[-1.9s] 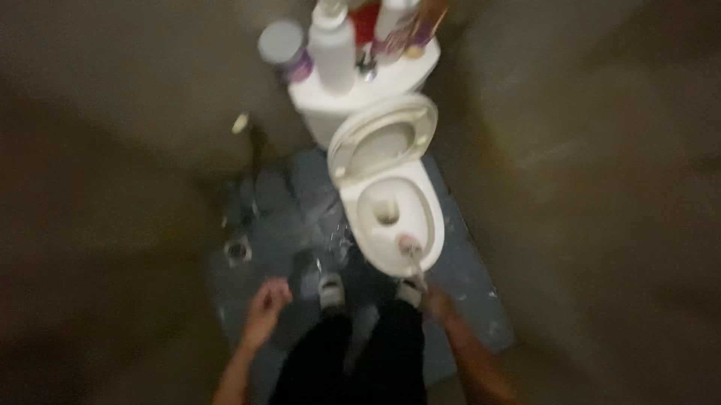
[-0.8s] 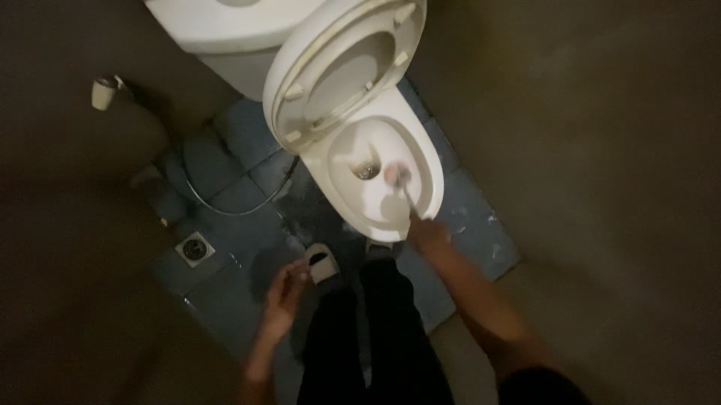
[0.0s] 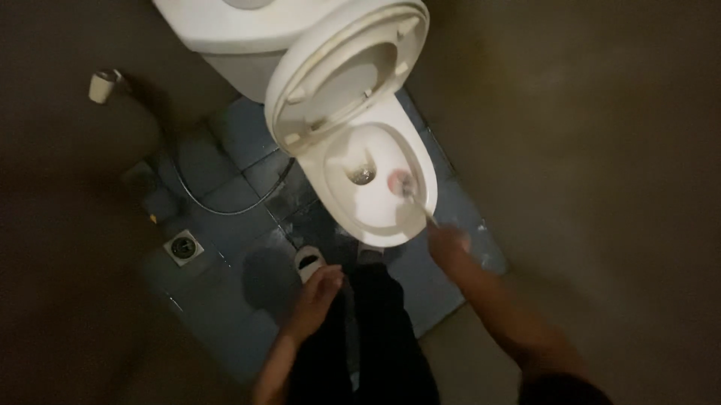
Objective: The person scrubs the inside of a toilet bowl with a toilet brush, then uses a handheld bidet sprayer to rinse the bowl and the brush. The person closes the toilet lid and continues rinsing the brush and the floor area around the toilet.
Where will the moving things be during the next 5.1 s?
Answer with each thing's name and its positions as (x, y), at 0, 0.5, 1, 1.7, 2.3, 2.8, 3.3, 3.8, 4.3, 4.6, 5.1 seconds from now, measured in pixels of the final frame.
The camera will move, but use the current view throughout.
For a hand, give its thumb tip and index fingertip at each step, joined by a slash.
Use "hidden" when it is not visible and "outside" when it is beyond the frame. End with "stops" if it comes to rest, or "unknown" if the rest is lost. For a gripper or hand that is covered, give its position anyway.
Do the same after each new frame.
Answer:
toilet brush with red and white bristles: (416, 201) (387, 214) (354, 178) (334, 193) (391, 172) (397, 169) (361, 221) (361, 177) (417, 203) (356, 209) (452, 262)
left hand: (336, 280)/(342, 269) (325, 289)/(326, 276) (322, 286)/(322, 274) (316, 290)/(318, 278) (308, 294)/(307, 282) (306, 299)/(309, 285) (318, 298)/(320, 286) (324, 299)/(324, 289) (325, 299)/(325, 285) (331, 304)/(325, 292) (280, 323)/(276, 296)
right hand: (440, 248)/(430, 219) (403, 245)/(405, 245) (367, 200)/(361, 193) (339, 240)/(342, 224) (416, 220)/(407, 193) (422, 227)/(413, 196) (390, 270)/(383, 244) (359, 222)/(363, 197) (433, 257)/(436, 256) (355, 239)/(355, 230) (443, 301)/(430, 291)

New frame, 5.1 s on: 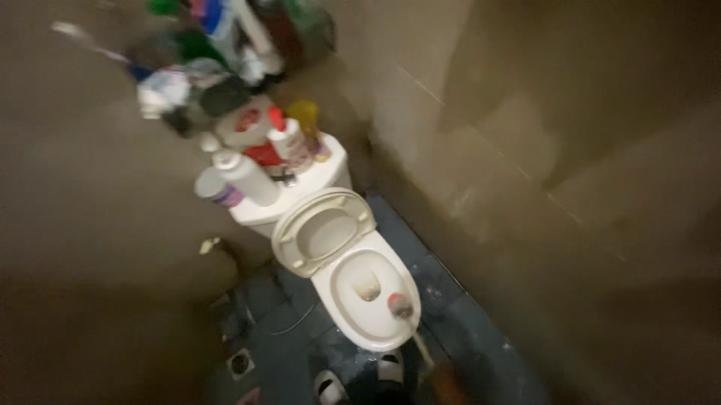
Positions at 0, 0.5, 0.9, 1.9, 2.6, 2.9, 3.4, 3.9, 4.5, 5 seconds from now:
toilet brush with red and white bristles: (411, 327) (390, 267) (395, 287) (369, 277) (374, 283) (388, 292) (390, 317) (355, 288) (363, 295) (380, 303)
cream handheld bidet sprayer with hose: (208, 245) (208, 245) (208, 245) (208, 245) (208, 245) (208, 245) (208, 245) (208, 245) (206, 237) (203, 279)
left hand: (273, 373)/(274, 353) (259, 354)/(258, 334) (270, 300)/(277, 293) (303, 169)/(290, 161) (305, 178)/(301, 169) (251, 292)/(249, 281) (214, 313)/(208, 302) (206, 246)/(198, 237) (217, 235)/(218, 234) (211, 284)/(206, 267)
right hand: (404, 362)/(397, 355) (415, 308)/(407, 294) (420, 321)/(415, 313) (367, 320)/(371, 312) (369, 335)/(376, 319) (392, 349)/(398, 331) (393, 363)/(402, 352) (345, 334)/(360, 326) (347, 352)/(362, 336) (375, 359)/(386, 340)

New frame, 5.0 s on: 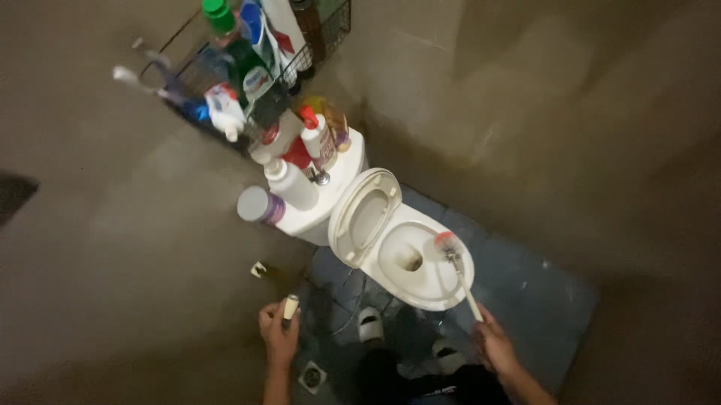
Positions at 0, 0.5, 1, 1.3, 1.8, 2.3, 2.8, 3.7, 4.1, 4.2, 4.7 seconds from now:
toilet brush with red and white bristles: (460, 273) (458, 283) (448, 287) (445, 283) (444, 284) (445, 278) (441, 275) (442, 279) (447, 270) stops
cream handheld bidet sprayer with hose: (290, 309) (397, 295) (426, 292) (424, 286) (420, 282) (421, 283) (421, 283) (417, 285) (393, 288) (381, 296) (284, 397)
left hand: (297, 312)/(287, 297) (405, 302)/(399, 288) (435, 296)/(422, 290) (432, 292)/(419, 286) (427, 287)/(415, 284) (427, 289)/(416, 286) (428, 290)/(416, 287) (423, 290)/(411, 286) (403, 295)/(392, 283) (391, 304)/(380, 291) (301, 396)/(284, 385)
right hand: (478, 322)/(477, 304) (485, 321)/(483, 313) (468, 319)/(461, 309) (464, 315)/(458, 303) (458, 308)/(451, 300) (455, 293)/(462, 304) (454, 295)/(452, 297) (455, 299)/(448, 294) (463, 300)/(458, 285) (467, 296)/(461, 281) (477, 291)/(468, 279)

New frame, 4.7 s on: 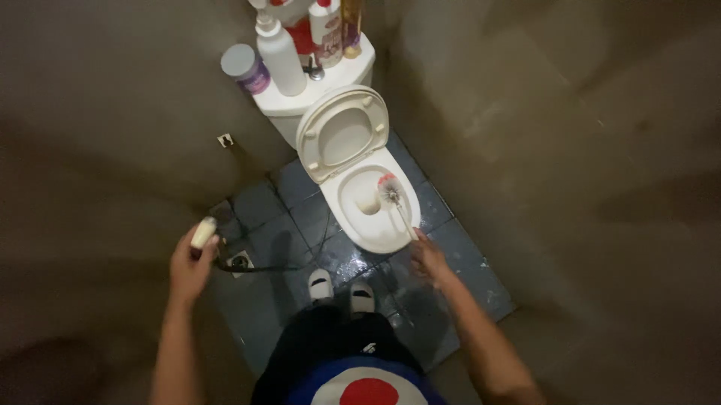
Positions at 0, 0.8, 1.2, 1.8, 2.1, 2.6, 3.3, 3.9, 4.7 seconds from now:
toilet brush with red and white bristles: (399, 209) (366, 205) (362, 206) (355, 207) (354, 207) (356, 209) (354, 210) (359, 214) (409, 156)
cream handheld bidet sprayer with hose: (203, 235) (175, 264) (183, 264) (180, 269) (185, 267) (191, 267) (201, 269) (214, 258) (282, 224)
left hand: (218, 241)/(207, 227) (186, 266)/(179, 253) (193, 267)/(185, 252) (190, 271)/(182, 257) (194, 271)/(186, 257) (200, 271)/(194, 255) (209, 271)/(205, 255) (222, 262)/(217, 246) (287, 227)/(285, 212)
right hand: (415, 240)/(413, 230) (391, 238)/(394, 227) (387, 236)/(391, 225) (379, 236)/(386, 225) (379, 237)/(385, 226) (377, 237)/(384, 226) (377, 235)/(383, 225) (388, 241)/(389, 236) (424, 208)/(428, 211)

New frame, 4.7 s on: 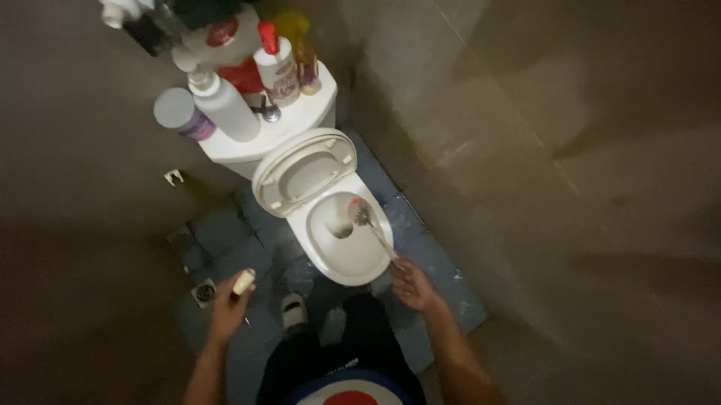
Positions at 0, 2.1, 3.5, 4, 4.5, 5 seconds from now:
toilet brush with red and white bristles: (375, 231) (364, 139) (352, 108) stops
cream handheld bidet sprayer with hose: (242, 283) hidden hidden (298, 272) (325, 255) (342, 208)
right hand: (395, 260)/(399, 264) (360, 141)/(355, 149) (379, 201)/(376, 196) (330, 212)/(318, 211) (346, 206)/(327, 205) (364, 159)/(352, 157)

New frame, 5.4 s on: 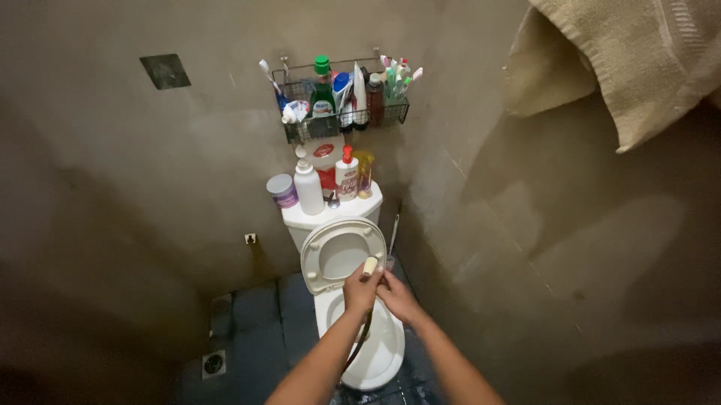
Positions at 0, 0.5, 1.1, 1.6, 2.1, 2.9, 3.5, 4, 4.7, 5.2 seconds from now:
cream handheld bidet sprayer with hose: (368, 268) (412, 278) (438, 300) (479, 348) (415, 363) outside (332, 378) outside outside outside
left hand: (384, 269)/(373, 262) (404, 270)/(406, 274) (447, 272)/(435, 273) (296, 282)/(296, 277) outside (205, 372)/(215, 369) (186, 370)/(194, 364) (173, 387)/(182, 378) outside/(192, 398) outside/(271, 390)
right hand: (384, 281)/(386, 267) (402, 280)/(401, 293) (427, 301)/(427, 311) (467, 347)/(471, 360) (405, 366)/(413, 372) outside (321, 376)/(330, 374) outside outside outside

